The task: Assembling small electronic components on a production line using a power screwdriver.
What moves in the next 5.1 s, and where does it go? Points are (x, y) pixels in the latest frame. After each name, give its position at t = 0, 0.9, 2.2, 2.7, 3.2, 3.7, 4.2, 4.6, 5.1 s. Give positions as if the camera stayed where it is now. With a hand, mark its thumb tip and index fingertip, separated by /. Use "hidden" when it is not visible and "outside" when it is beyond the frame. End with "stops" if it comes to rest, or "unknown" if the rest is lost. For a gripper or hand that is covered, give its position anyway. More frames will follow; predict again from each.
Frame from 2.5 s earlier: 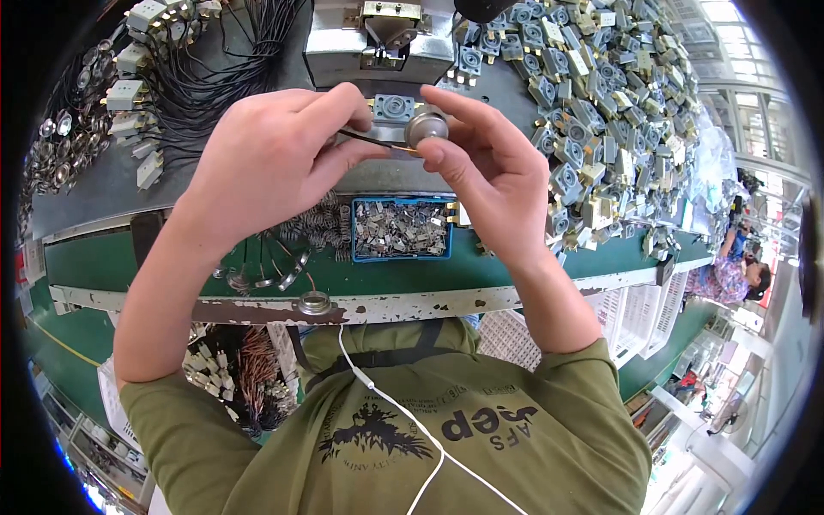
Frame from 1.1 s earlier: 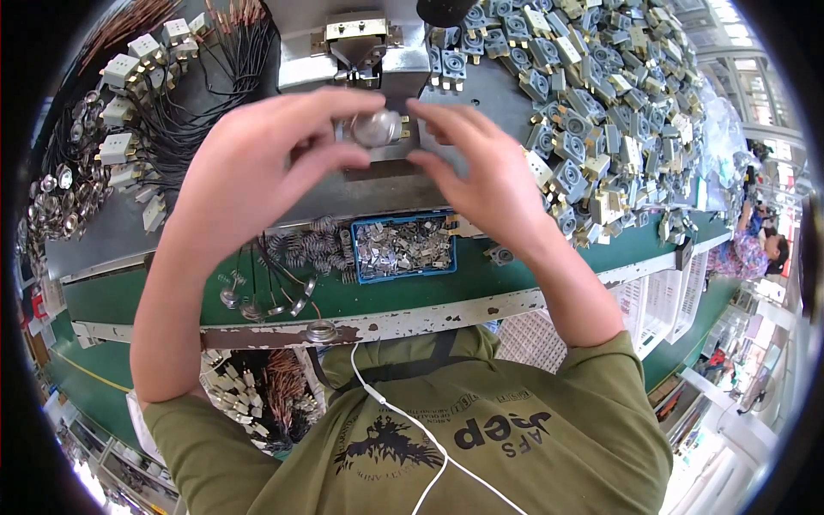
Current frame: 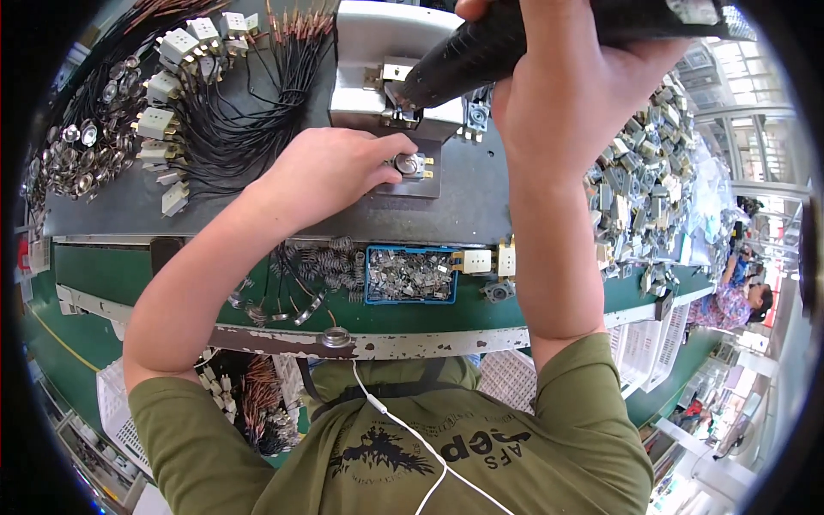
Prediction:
black power screwdriver: (541, 28) (545, 12) (543, 84) (481, 121) (516, 140) (592, 63) (550, 6) outside (539, 89)
left hand: (394, 177)/(400, 150) (396, 176)/(400, 149) (394, 173)/(403, 144) (391, 172)/(402, 146) (399, 267)/(406, 263) (411, 283)/(416, 275) (411, 284)/(420, 278) (415, 284)/(427, 273) (401, 253)/(406, 247)
right hand: outside outside (460, 43)/(499, 19) (431, 67)/(497, 14) (556, 75)/(609, 44) (648, 11)/outside outside outside (500, 22)/outside

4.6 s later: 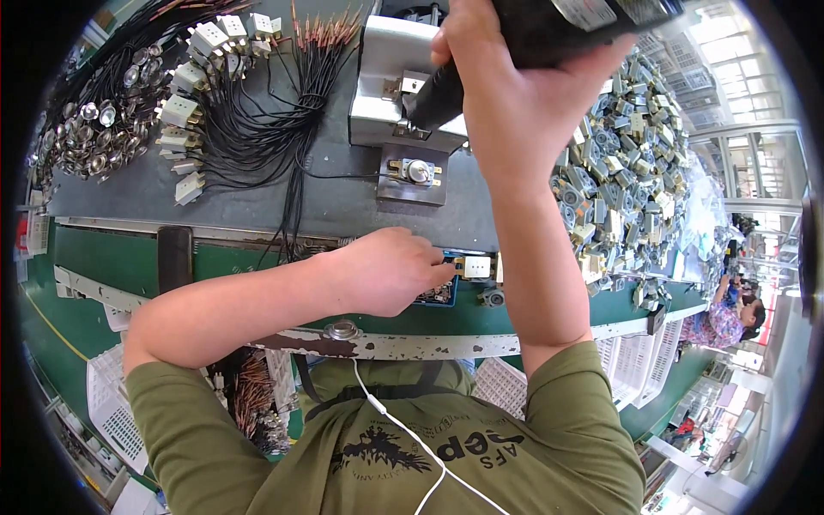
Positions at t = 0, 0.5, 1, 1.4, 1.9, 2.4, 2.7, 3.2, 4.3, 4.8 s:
black power screwdriver: (528, 28) (545, 114) (499, 141) (473, 132) (458, 79) (432, 125) (446, 90) (551, 108) (549, 93) (549, 93)
round metal capsule with black lead: (418, 170) (418, 170) (418, 172) (413, 173) (414, 173) (414, 172) (413, 177) (412, 186) hidden hidden
grey switch housing with brass terminals: (416, 173) (416, 173) (416, 173) (416, 173) (416, 173) (416, 173) (417, 179) (420, 189) hidden hidden
left hand: (417, 288)/(429, 278) (407, 255)/(412, 250) (398, 182)/(391, 171) (385, 183)/(381, 175) (386, 186)/(388, 173) (395, 181)/(371, 166) (392, 183)/(376, 165) (392, 201)/(410, 176) (231, 282)/(244, 262) (255, 221)/(258, 205)
right hand: outside (513, 51)/(538, 16) (509, 81)/(551, 28) (457, 54)/outside (433, 24)/outside (393, 56)/outside (421, 25)/outside (573, 36)/(605, 32) (477, 214)/(472, 191) (477, 203)/(467, 167)

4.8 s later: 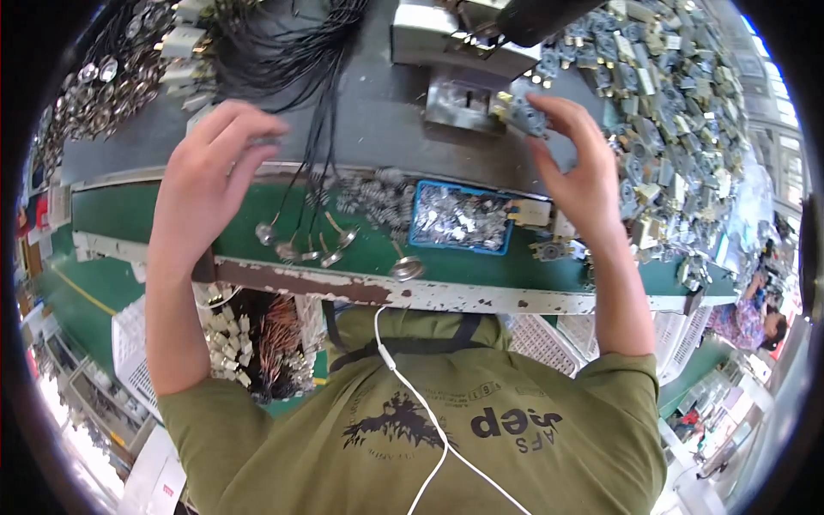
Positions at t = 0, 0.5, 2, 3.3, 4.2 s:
grey switch housing with brass terminals: (525, 117) (523, 123) (476, 95) stops
round metal capsule with black lead: (407, 268) (407, 268) (295, 279) (328, 280) hidden
round metal capsule with black lead: (348, 237) (348, 237) (348, 237) (414, 263) (404, 250)
left hand: (276, 151)/(280, 132) (204, 171)/(200, 149) (277, 184)/(299, 176) (281, 180)/(311, 172) (352, 117)/(381, 89)
right hand: (540, 139)/(532, 97) (537, 146)/(529, 111) (450, 445)/(436, 511) (360, 173)/(350, 139) (494, 170)/(479, 129)

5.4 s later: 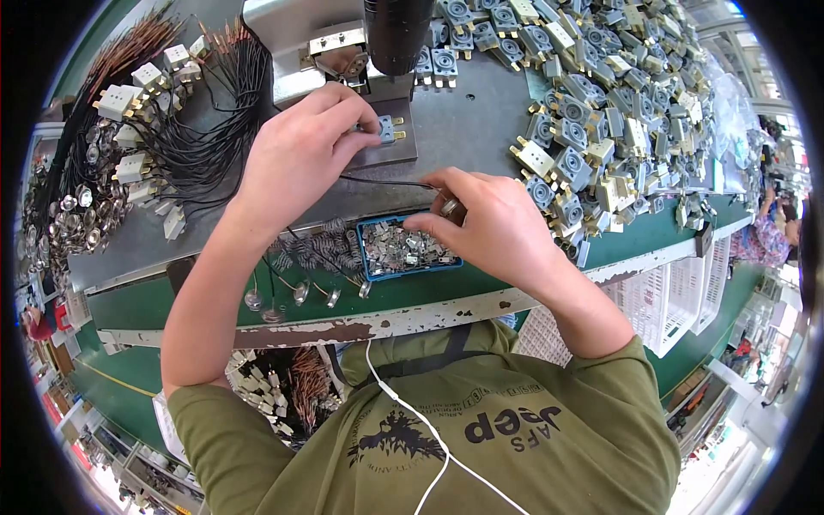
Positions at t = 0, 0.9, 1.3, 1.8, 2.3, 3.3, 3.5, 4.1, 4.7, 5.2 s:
round metal capsule with black lead: (449, 207) (434, 172) (418, 183) (403, 167) (399, 178) (395, 108) (392, 94) (394, 157) (391, 198) (375, 155)
left hand: (369, 137)/(363, 127) (359, 201)/(362, 175) (333, 206)/(337, 192) (320, 190)/(316, 177) (312, 201)/(318, 192) (322, 159)/(330, 145) (329, 162)/(337, 139) (350, 192)/(338, 172) (364, 223)/(336, 203) (351, 184)/(363, 143)
right hand: (415, 224)/(428, 185) (420, 196)/(405, 155) (412, 185)/(390, 170) (403, 163)/(376, 154) (396, 201)/(369, 171) (399, 115)/(378, 73) (411, 96)/(380, 74) (388, 175)/(380, 125) (392, 213)/(372, 181) (430, 161)/(412, 116)

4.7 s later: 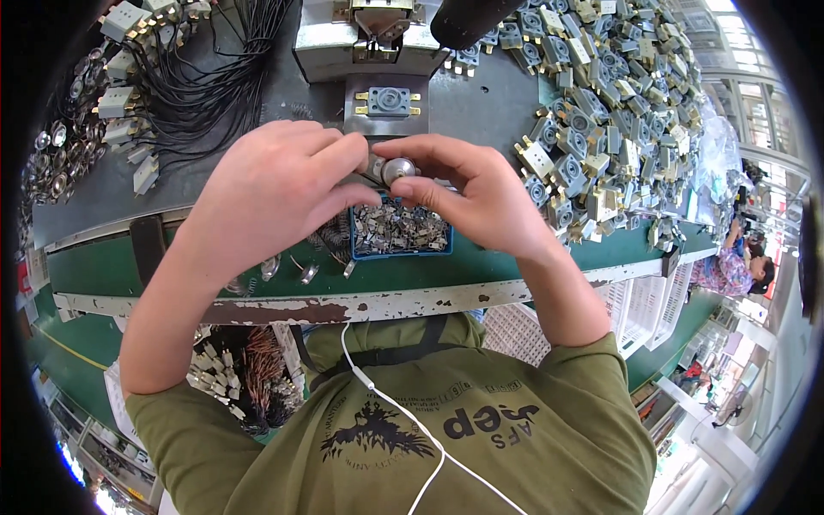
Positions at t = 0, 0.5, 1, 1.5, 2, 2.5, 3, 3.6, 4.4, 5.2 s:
black power screwdriver: (471, 18) (471, 18) (471, 18) outside outside outside outside outside (504, 17) (535, 60)
round metal capsule with black lead: (398, 173) (396, 121) (388, 100) stops
left hand: (365, 195)/(341, 169) (361, 150)/(384, 109) (362, 114)/(374, 91) (367, 115)/(375, 92) (371, 118)/(379, 93) (373, 119)/(378, 94) (371, 119)/(380, 93) (368, 114)/(378, 89) (369, 113)/(381, 89) (389, 235)/(392, 229)
right hand: (395, 189)/(378, 153) (446, 142)/(434, 94) outside unknown

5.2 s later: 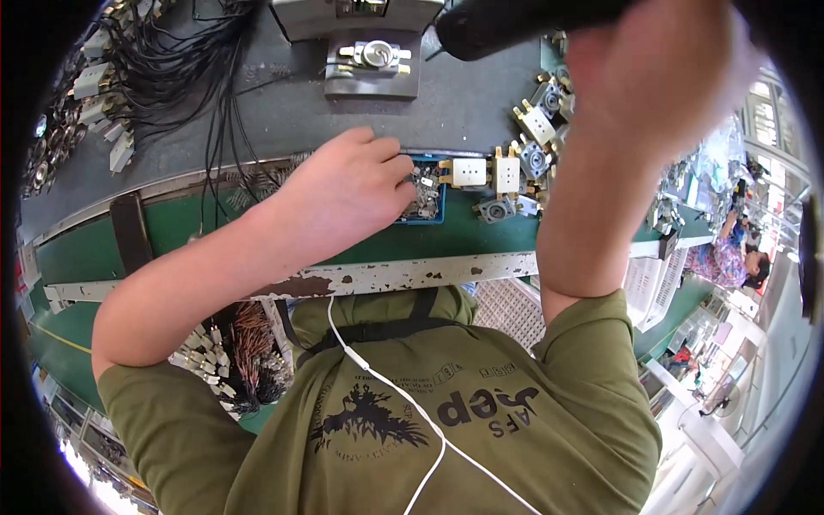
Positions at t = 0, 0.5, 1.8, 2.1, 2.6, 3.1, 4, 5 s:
black power screwdriver: (541, 15) hidden hidden outside outside outside outside outside
left hand: (376, 205)/(380, 199) (383, 206)/(386, 198) (384, 199)/(397, 189) (386, 195)/(388, 184) (380, 156)/(371, 147) (358, 79)/(344, 71) (343, 82)/(336, 72) (351, 80)/(331, 61)

